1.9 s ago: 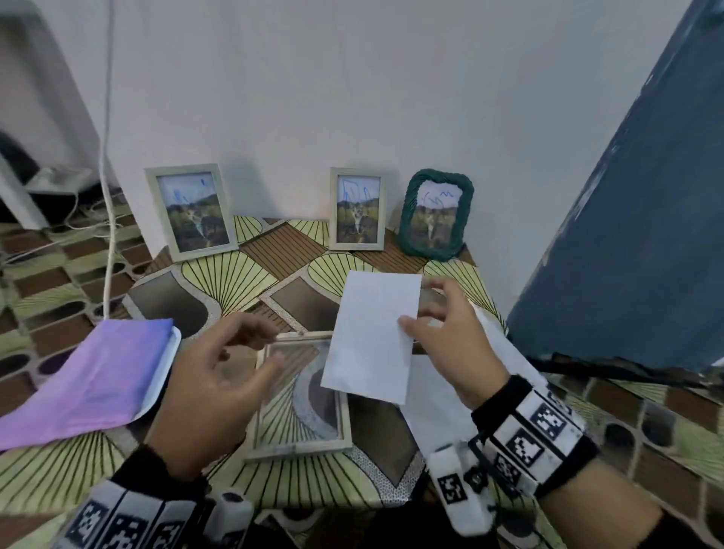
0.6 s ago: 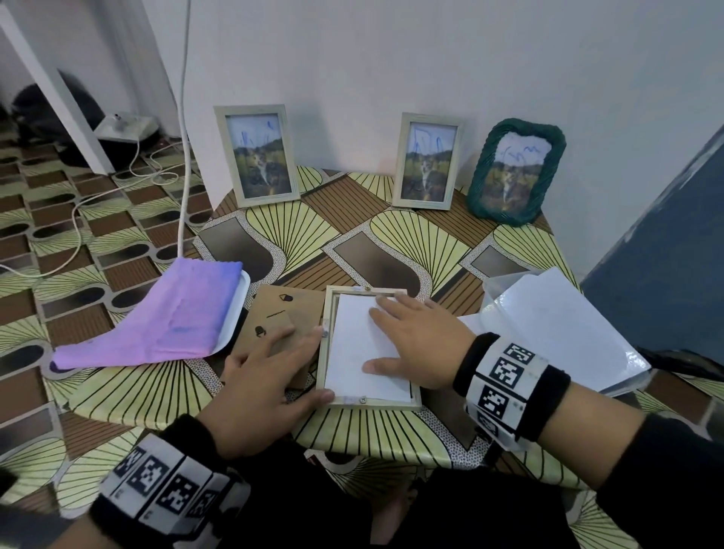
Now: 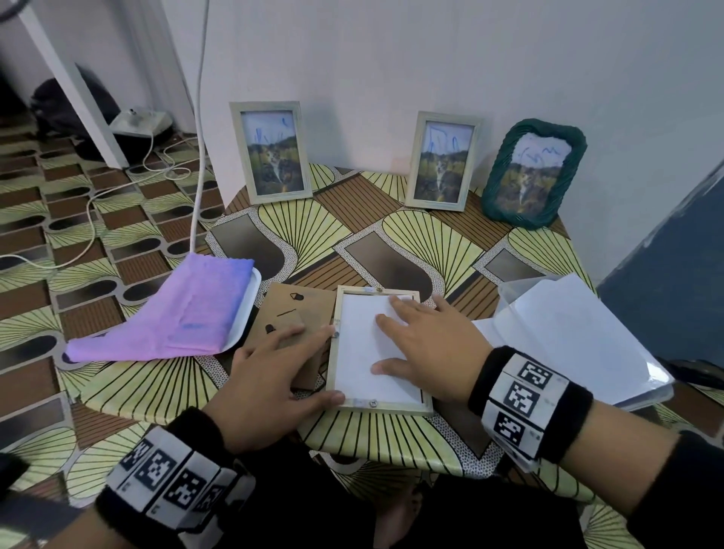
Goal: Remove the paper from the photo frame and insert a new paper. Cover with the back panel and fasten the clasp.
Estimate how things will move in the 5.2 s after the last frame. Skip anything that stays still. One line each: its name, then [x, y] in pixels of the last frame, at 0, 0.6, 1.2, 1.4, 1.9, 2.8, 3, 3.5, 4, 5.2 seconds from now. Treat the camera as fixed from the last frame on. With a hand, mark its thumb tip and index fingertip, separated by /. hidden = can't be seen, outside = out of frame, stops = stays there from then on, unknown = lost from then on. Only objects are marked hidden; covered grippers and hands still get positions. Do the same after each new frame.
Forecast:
white photo paper: [371, 351] [376, 349] [378, 348] [379, 349] [387, 350] [371, 378] [371, 378] [371, 378] [371, 378] hidden
brown back panel: [294, 324] [294, 324] [294, 324] [294, 324] [294, 324] [286, 353] [282, 369] [285, 357] [365, 330] [380, 347]
left hand: [344, 393]/[336, 319] [347, 396]/[337, 321] [346, 393]/[341, 322] [362, 358]/[365, 311] [380, 373]/[393, 326] [274, 435]/[294, 336] [272, 448]/[293, 358] [253, 384]/[288, 335] [339, 364]/[392, 324] [343, 343]/[340, 322]
right hand: [371, 364]/[380, 317] [393, 383]/[413, 350] [406, 372]/[409, 329] [432, 329]/[428, 320] [422, 340]/[433, 341] [394, 375]/[389, 327] [395, 376]/[390, 328] [395, 380]/[388, 331] [417, 348]/[417, 332] [425, 337]/[420, 337]

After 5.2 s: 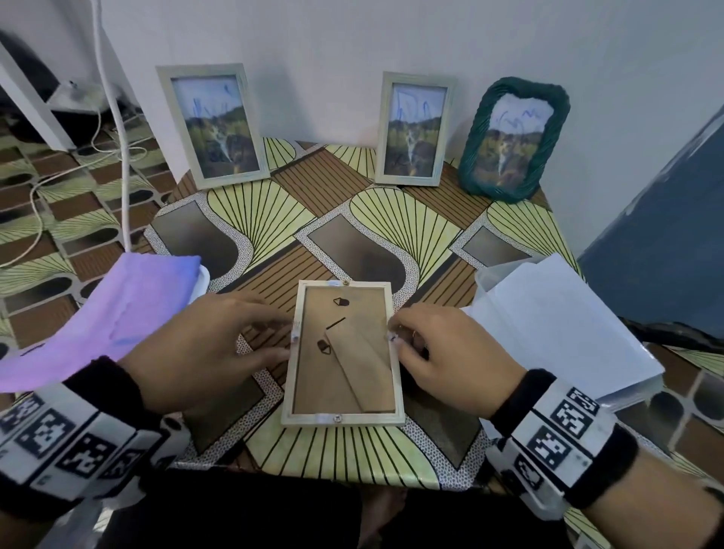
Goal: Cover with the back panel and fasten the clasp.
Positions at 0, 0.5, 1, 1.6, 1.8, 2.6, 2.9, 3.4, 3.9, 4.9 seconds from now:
light wooden photo frame: [344, 353] [343, 353] [345, 357] [345, 356] [345, 356] [333, 360] [327, 355] [325, 350] stops
brown back panel: [344, 351] [344, 351] [344, 351] [344, 351] [344, 351] [334, 359] [325, 353] stops
left hand: [298, 355]/[297, 327] [302, 368]/[309, 341] [307, 368]/[314, 333] [307, 369]/[312, 334] [301, 367]/[311, 331] [259, 437]/[273, 351] [272, 372]/[268, 305] [278, 364]/[270, 304] [274, 365]/[268, 305] [278, 362]/[287, 313]
right hand: [395, 337]/[390, 336] [397, 342]/[387, 344] [389, 348]/[394, 351] [379, 353]/[377, 349] [380, 343]/[374, 322] [390, 321]/[395, 328] [388, 357]/[381, 350] [380, 346]/[393, 337] [381, 345]/[400, 351] [389, 348]/[373, 341]

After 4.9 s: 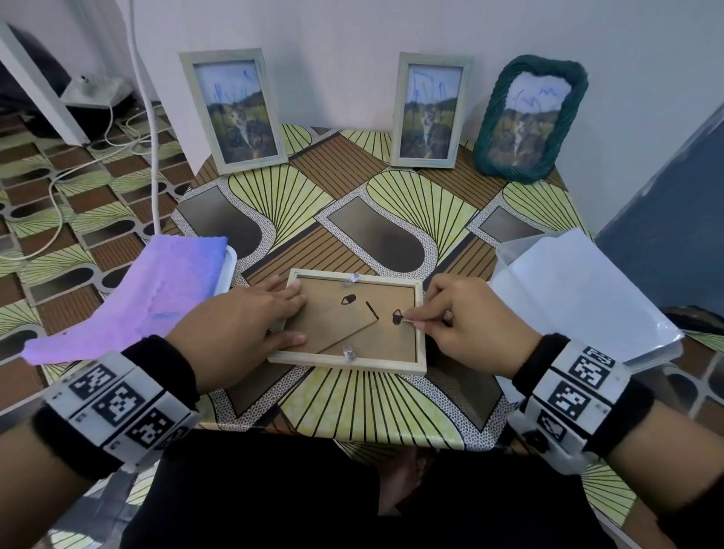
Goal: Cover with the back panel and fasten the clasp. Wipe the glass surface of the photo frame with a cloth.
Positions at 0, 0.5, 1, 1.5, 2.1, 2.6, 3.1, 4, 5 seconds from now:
white photo paper: hidden hidden hidden [357, 259] [338, 322] [339, 324] [347, 324] stops
light wooden photo frame: [351, 320] [354, 320] [371, 307] [356, 257] [337, 323] stops
brown back panel: [351, 320] [356, 320] [373, 304] hidden hidden hidden hidden hidden hidden
purple cloth: [153, 294] [153, 294] [153, 294] [153, 294] [153, 294] [150, 288] [171, 296] [187, 305] [213, 295]
white plastic tray: [227, 269] [227, 269] [227, 269] [227, 269] [227, 269] [221, 287] hidden hidden [201, 285]
left hand: [307, 333]/[313, 288] [338, 369]/[354, 296] [335, 339]/[356, 296] [302, 260]/[320, 232] [287, 314]/[308, 293] [219, 338]/[195, 283] [230, 338]/[236, 305] [115, 330]/[102, 331] [216, 346]/[242, 297]
right hand: [412, 319]/[396, 313] [404, 300]/[406, 285] [438, 247]/[424, 284] [410, 246]/[428, 196] [367, 320]/[358, 293] [355, 333]/[358, 294] [350, 334]/[361, 278] [356, 340]/[369, 283] [353, 336]/[351, 291]

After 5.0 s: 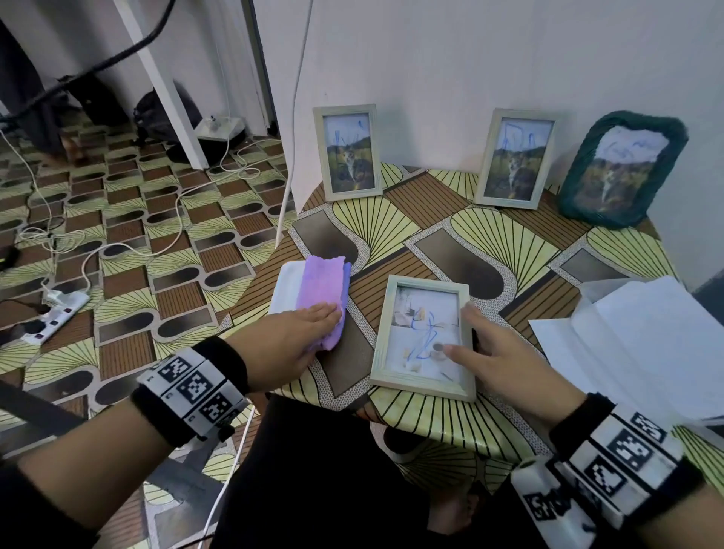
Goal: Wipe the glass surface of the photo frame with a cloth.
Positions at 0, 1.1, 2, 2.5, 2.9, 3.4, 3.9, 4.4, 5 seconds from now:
purple cloth: [324, 297] [428, 323] [425, 312] [426, 310] [415, 299] [401, 339] [433, 351] [415, 300] [414, 347]
left hand: [323, 339]/[345, 302] [439, 321]/[438, 317] [402, 348]/[401, 282] [400, 374]/[403, 283] [402, 373]/[402, 282] [405, 372]/[402, 280] [401, 377]/[401, 284] stops
right hand: [439, 347]/[437, 309] [467, 311]/[451, 289] [434, 355]/[414, 337] [428, 356]/[418, 310] [434, 344]/[411, 295] [437, 374]/[387, 348] [470, 379]/[426, 352] [439, 338]/[409, 291] [447, 377]/[398, 358]

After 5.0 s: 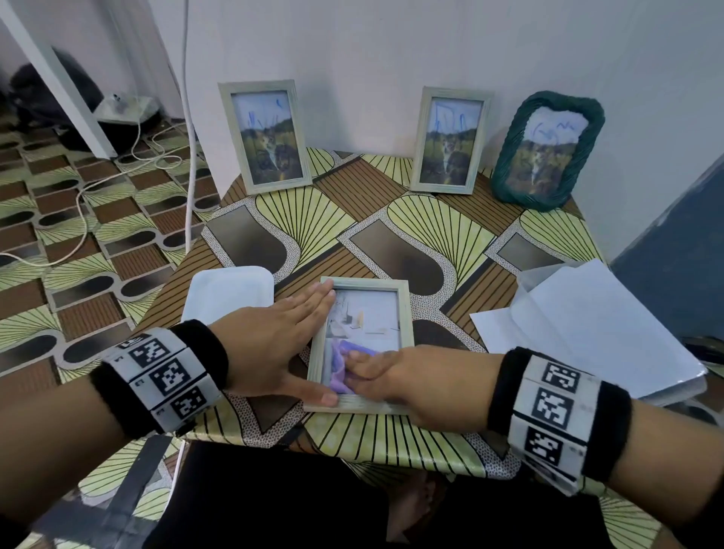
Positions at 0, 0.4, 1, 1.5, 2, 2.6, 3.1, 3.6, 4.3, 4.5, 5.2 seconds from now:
purple cloth: [348, 364] [369, 363] [341, 312] [351, 372] [368, 317] [338, 330] [371, 358] [343, 306] [400, 343] [396, 334] [313, 281]
left hand: [336, 399]/[336, 287] [336, 402]/[335, 290] [338, 395]/[337, 288] [338, 399]/[335, 288] [339, 399]/[335, 288] [340, 398]/[335, 289] [339, 401]/[336, 289] [339, 400]/[335, 287] [400, 372]/[387, 297] [436, 366]/[401, 322] [288, 263]/[302, 267]
right hand: [388, 390]/[335, 375] [405, 385]/[370, 370] [367, 347]/[320, 307] [396, 405]/[349, 391] [393, 336]/[366, 317] [367, 353]/[323, 343] [395, 376]/[382, 373] [358, 334]/[338, 300] [440, 334]/[424, 350] [459, 322]/[423, 329] [433, 318]/[413, 317]

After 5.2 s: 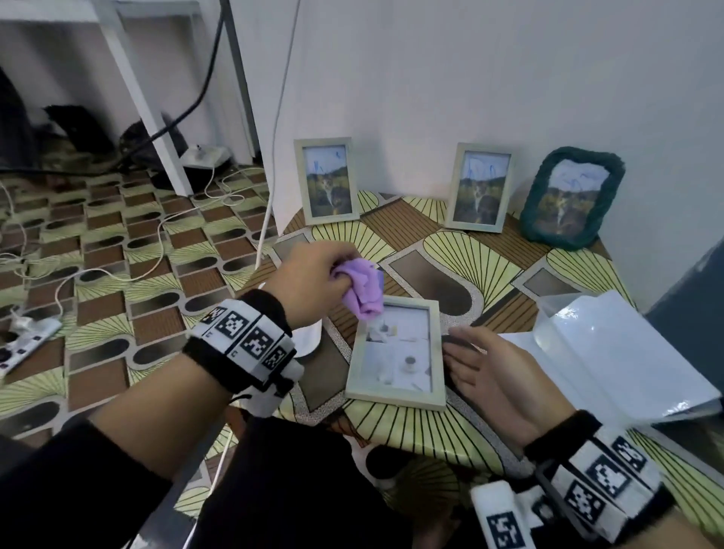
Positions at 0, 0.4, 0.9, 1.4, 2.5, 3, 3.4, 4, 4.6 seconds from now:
white photo paper: [397, 349] [397, 349] [397, 349] [409, 310] [423, 236] [416, 174] [404, 172] [403, 181] [405, 174]
light wooden photo frame: [397, 351] [397, 351] [396, 350] [409, 313] [422, 238] [416, 179] [403, 175] [403, 184] [406, 178]
purple cloth: [361, 288] [279, 308] stops
left hand: [342, 273]/[352, 277] [269, 338]/[289, 315] [366, 324]/[370, 295] [377, 334]/[375, 282] [374, 273]/[380, 204] [382, 174]/[378, 143] [378, 169]/[369, 143] [382, 187]/[375, 158] [361, 155]/[363, 147]
right hand: [458, 327]/[441, 329] [442, 333]/[428, 326] [449, 331]/[442, 324] [448, 327]/[450, 300] [471, 233]/[460, 220] [447, 157]/[455, 124] [430, 162]/[433, 127] [429, 173]/[433, 150] [424, 155]/[439, 148]

